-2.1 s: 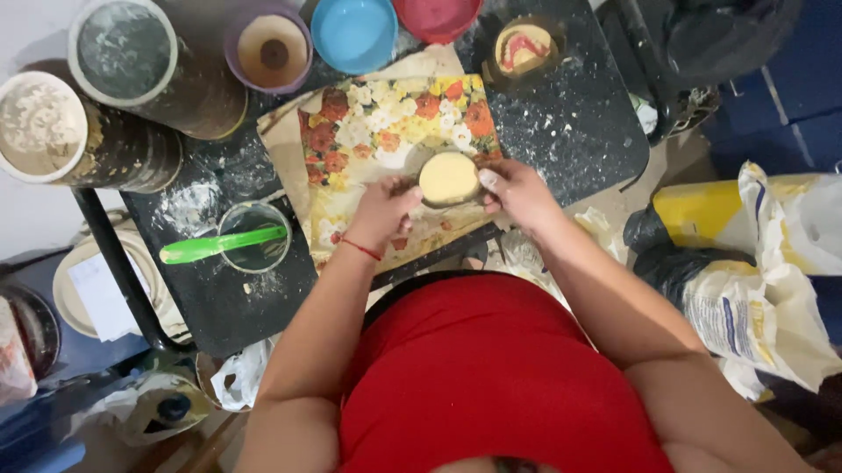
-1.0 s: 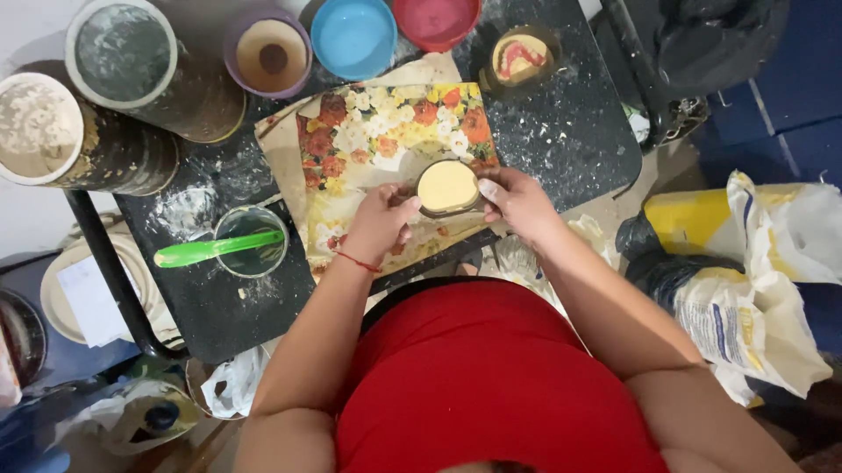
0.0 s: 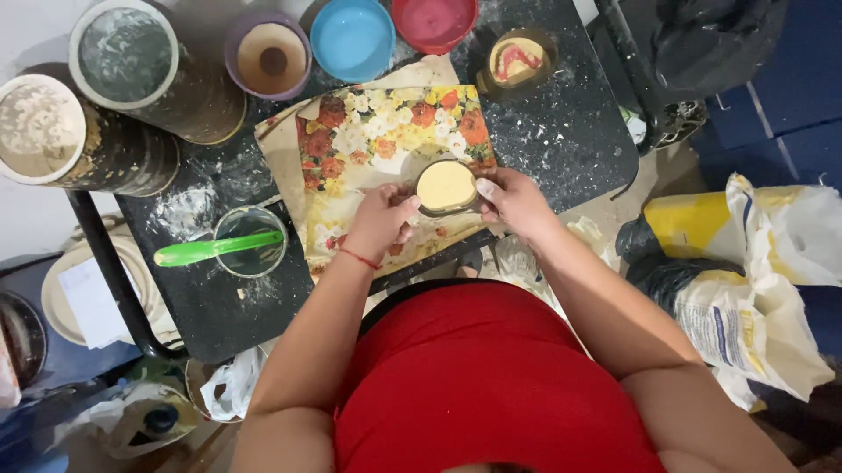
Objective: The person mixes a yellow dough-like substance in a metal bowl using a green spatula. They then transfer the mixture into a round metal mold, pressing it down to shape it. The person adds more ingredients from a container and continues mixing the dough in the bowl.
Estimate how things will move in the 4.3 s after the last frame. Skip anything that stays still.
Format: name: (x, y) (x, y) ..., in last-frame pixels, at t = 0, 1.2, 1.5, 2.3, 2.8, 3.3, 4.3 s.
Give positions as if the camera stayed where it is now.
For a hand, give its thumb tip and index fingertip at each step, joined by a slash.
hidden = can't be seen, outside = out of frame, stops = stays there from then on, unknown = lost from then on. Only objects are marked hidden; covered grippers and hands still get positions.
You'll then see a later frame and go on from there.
left hand: (418, 199)/(412, 194) (418, 201)/(412, 194) (417, 198)/(413, 192) (414, 198)/(407, 192) (413, 197)/(407, 191) (411, 199)/(394, 188) (301, 284)/(243, 190)
right hand: (482, 183)/(482, 180) (479, 184)/(478, 180) (478, 179)/(477, 177) (477, 184)/(477, 177) (480, 180)/(479, 179) (478, 177)/(474, 172) (297, 254)/(275, 241)

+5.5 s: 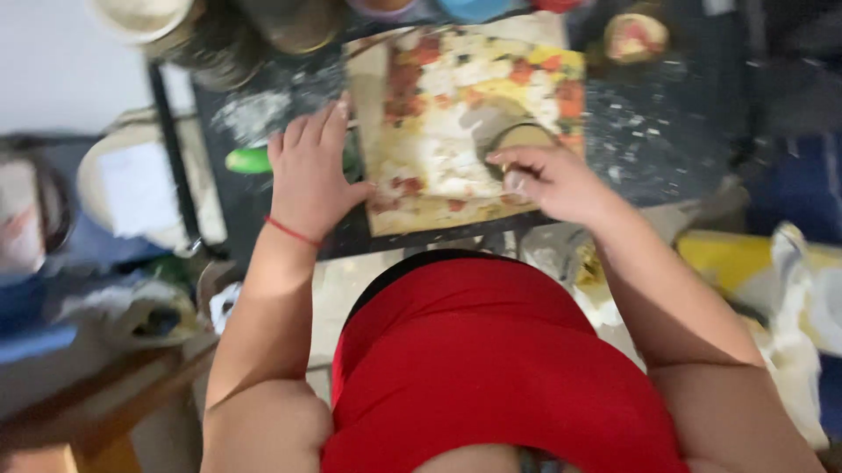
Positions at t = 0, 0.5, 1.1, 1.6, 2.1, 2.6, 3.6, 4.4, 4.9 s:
left hand: (372, 199)/(344, 103) (355, 178)/(326, 109) (457, 193)/(451, 149) (492, 165)/(478, 161) (488, 162)/(471, 157) (493, 162)/(485, 160) (490, 158)/(481, 157) stops
right hand: (508, 173)/(492, 152) (393, 191)/(358, 166) (498, 244)/(497, 230) (570, 158)/(562, 166) (555, 153)/(555, 150) (562, 153)/(559, 151) (562, 158)/(559, 156) stops

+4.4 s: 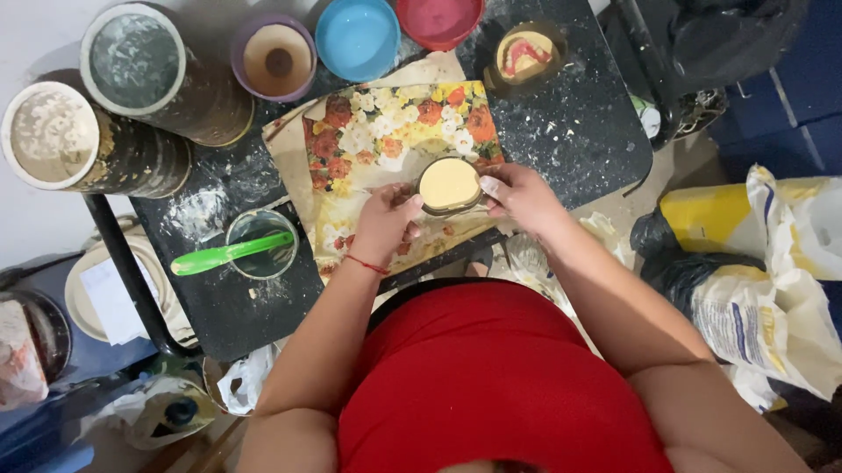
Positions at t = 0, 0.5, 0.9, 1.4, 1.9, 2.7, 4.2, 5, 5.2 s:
left hand: (422, 196)/(409, 189) (421, 196)/(413, 190) (422, 196)/(412, 188) (421, 198)/(411, 191) (422, 198)/(414, 191) (409, 214)/(393, 196) (299, 250)/(243, 201) (423, 199)/(415, 192) (422, 197)/(413, 194)
right hand: (485, 178)/(484, 177) (484, 181)/(483, 179) (488, 183)/(486, 177) (486, 181)/(484, 178) (483, 181)/(480, 177) (482, 175)/(486, 181) (337, 257)/(286, 239) (481, 181)/(484, 173) (481, 180)/(484, 170)

